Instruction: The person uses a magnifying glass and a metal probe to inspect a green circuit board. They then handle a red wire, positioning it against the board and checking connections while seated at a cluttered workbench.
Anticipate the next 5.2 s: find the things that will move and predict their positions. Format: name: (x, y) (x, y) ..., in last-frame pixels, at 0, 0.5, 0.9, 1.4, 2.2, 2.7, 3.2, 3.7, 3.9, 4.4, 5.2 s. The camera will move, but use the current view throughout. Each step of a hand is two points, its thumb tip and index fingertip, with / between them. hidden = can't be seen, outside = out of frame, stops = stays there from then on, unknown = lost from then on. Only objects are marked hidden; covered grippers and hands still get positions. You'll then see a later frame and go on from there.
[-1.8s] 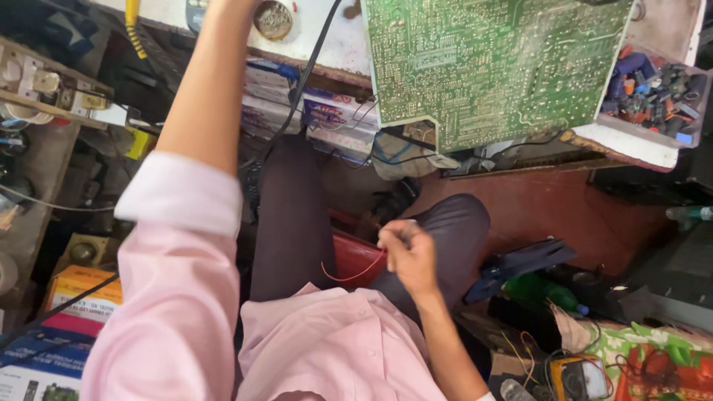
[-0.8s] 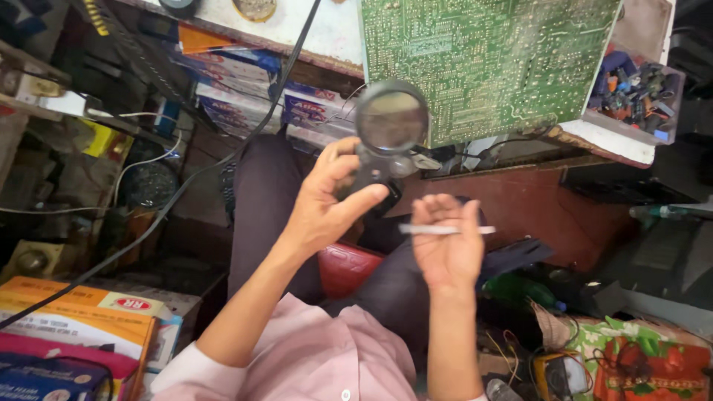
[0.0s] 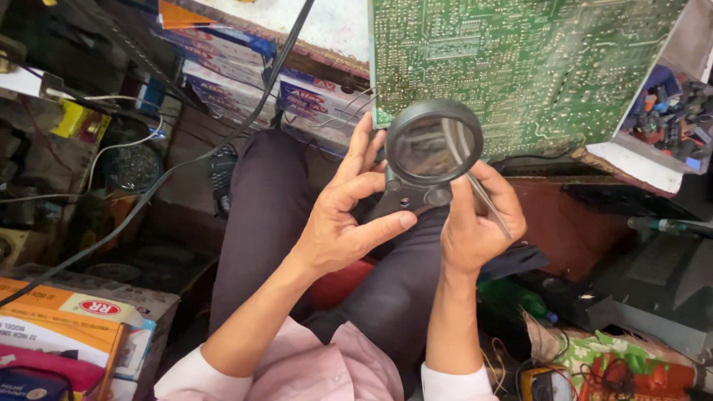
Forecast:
metal tweezers: (481, 192) (455, 183) (451, 185) (443, 177) (433, 164) (432, 159) (430, 157) (422, 154) stops
right hand: (457, 175)/(471, 162) (435, 149)/(446, 140) (420, 145)/(435, 130) (415, 137)/(435, 118) (411, 133)/(426, 114) (411, 128)/(426, 111) (408, 126)/(422, 108) (399, 123)/(415, 105) (398, 127)/(414, 109) stops

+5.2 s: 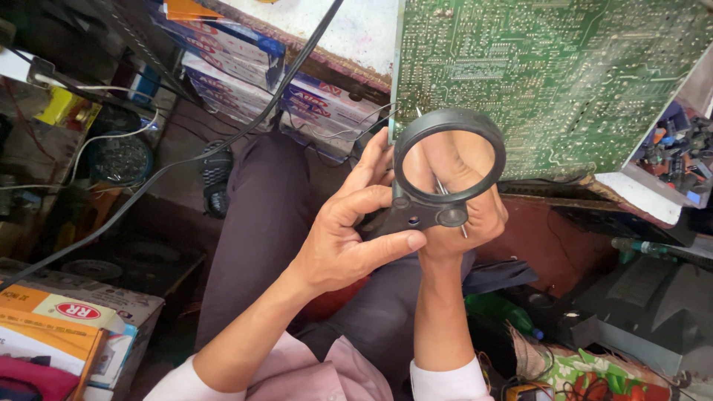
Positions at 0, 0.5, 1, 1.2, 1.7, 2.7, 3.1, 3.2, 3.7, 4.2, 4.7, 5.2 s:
black magnifying glass: (432, 194) (433, 192) (430, 188) (429, 186) (427, 184) (427, 181) (430, 180) (432, 181) (434, 188) stops
metal tweezers: (441, 183) (442, 179) (441, 176) (439, 172) (435, 170) (429, 167) (428, 168) (429, 168) (438, 180) (443, 180) (442, 184) (440, 178)
right hand: (419, 148)/(437, 134) (418, 141)/(435, 128) (417, 139)/(436, 123) (415, 136)/(435, 120) (412, 134)/(430, 120) (404, 132)/(424, 118) (407, 141)/(425, 124) (409, 140)/(426, 124) (416, 147)/(433, 133) stops

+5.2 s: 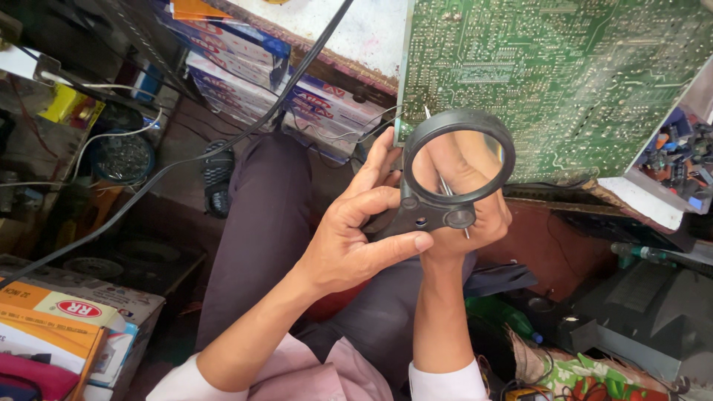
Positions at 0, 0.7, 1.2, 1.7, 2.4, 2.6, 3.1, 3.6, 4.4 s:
black magnifying glass: (443, 195) (442, 195) (442, 196) (443, 198) (450, 209) (452, 210) (451, 209) (450, 206) (446, 204)
metal tweezers: (446, 184) (446, 183) (448, 187) (449, 197) (469, 243) (472, 245) (456, 205) (456, 201) (451, 197)
right hand: (425, 151)/(443, 138) (425, 151)/(444, 137) (428, 151)/(445, 136) (427, 164)/(442, 151) (439, 181)/(454, 165) (439, 180)/(455, 164) (436, 173)/(456, 159) (434, 168)/(455, 154) (429, 165)/(449, 149)

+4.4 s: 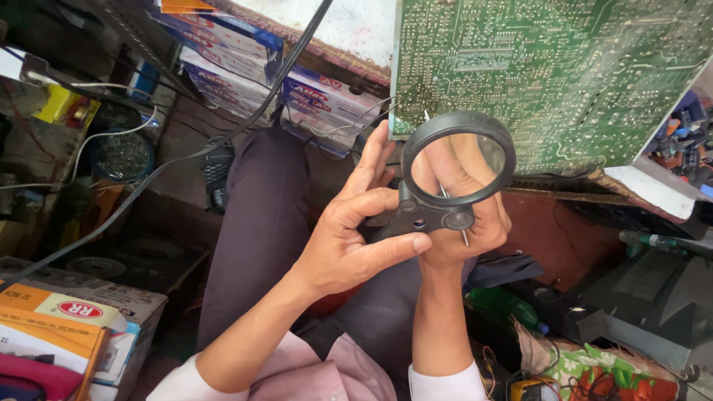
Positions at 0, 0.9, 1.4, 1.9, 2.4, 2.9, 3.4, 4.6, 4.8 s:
black magnifying glass: (440, 197) (438, 191) (437, 191) (438, 191) (436, 184) (429, 173) (436, 168) (399, 143) (391, 122)
metal tweezers: (444, 189) (444, 181) (443, 181) (441, 182) (438, 177) (466, 242) (428, 301) (469, 257) (481, 238)
left hand: (423, 247)/(423, 211) (420, 242)/(418, 211) (420, 243)/(420, 205) (419, 242)/(420, 206) (416, 237)/(414, 202) (415, 222)/(418, 196) (427, 213)/(427, 188) (392, 195)/(411, 149) (386, 179)/(406, 123)
right hand: (421, 155)/(442, 139) (417, 147)/(440, 130) (416, 148)/(439, 130) (417, 149)/(438, 131) (414, 147)/(433, 132) (448, 210)/(461, 203) (416, 290)/(418, 284) (469, 224)/(461, 206) (479, 206)/(469, 180)

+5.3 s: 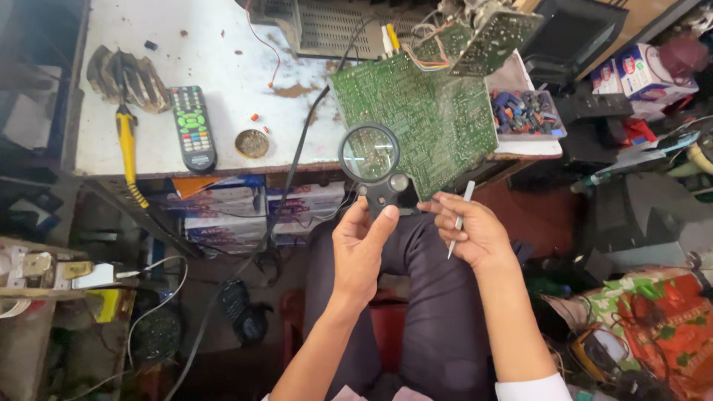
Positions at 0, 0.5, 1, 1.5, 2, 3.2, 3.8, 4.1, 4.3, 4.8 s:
black magnifying glass: (378, 183) (394, 187) (421, 187) (394, 170) (385, 199) (383, 163) (432, 146) (448, 216) (444, 237) (432, 256)
metal tweezers: (460, 219) (463, 220) (464, 221) (449, 219) (445, 236) (455, 233) (464, 255) hidden hidden hidden
large green circuit board: (417, 120) (417, 116) (424, 106) (421, 111) (418, 128) (421, 148) stops
white RCA plug: (387, 41) (387, 41) (387, 41) (387, 41) (387, 41) (387, 41) (387, 41) (387, 41) (387, 41) (400, 78)
left hand: (393, 211)/(392, 194) (405, 219)/(406, 200) (427, 227)/(427, 200) (403, 210)/(402, 183) (394, 236)/(392, 211) (398, 195)/(390, 178) (436, 181)/(426, 164) (450, 229)/(445, 210) (431, 209)/(430, 195) (405, 80)/(384, 81)
right hand: (446, 199)/(438, 199) (443, 205)/(443, 203) (439, 204)/(443, 206) (430, 198)/(437, 203) (422, 219)/(426, 224) (423, 231)/(429, 240) (441, 239)/(436, 247) (443, 264)/(428, 251) (447, 275)/(432, 268) (443, 289)/(429, 281)

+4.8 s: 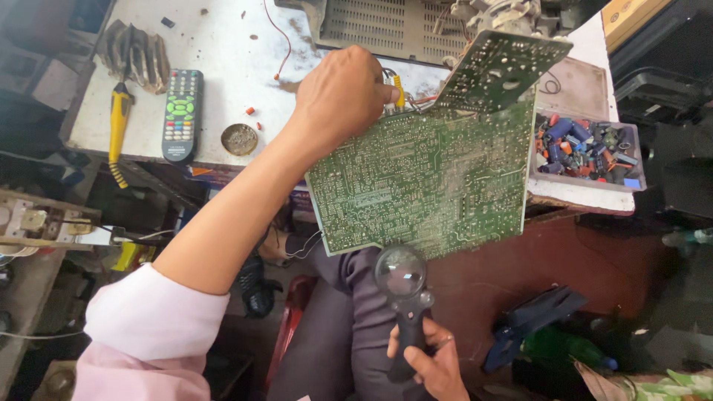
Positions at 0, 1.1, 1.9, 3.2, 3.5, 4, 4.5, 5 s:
black magnifying glass: (409, 306) (391, 322) (392, 316) (388, 317) stops
white RCA plug: (391, 95) (407, 98) stops
left hand: (397, 97)/(373, 95) (408, 105)/(401, 103) stops
right hand: (407, 351)/(398, 334) (406, 370)/(392, 349) (404, 364)/(390, 345) (399, 365)/(387, 346) stops

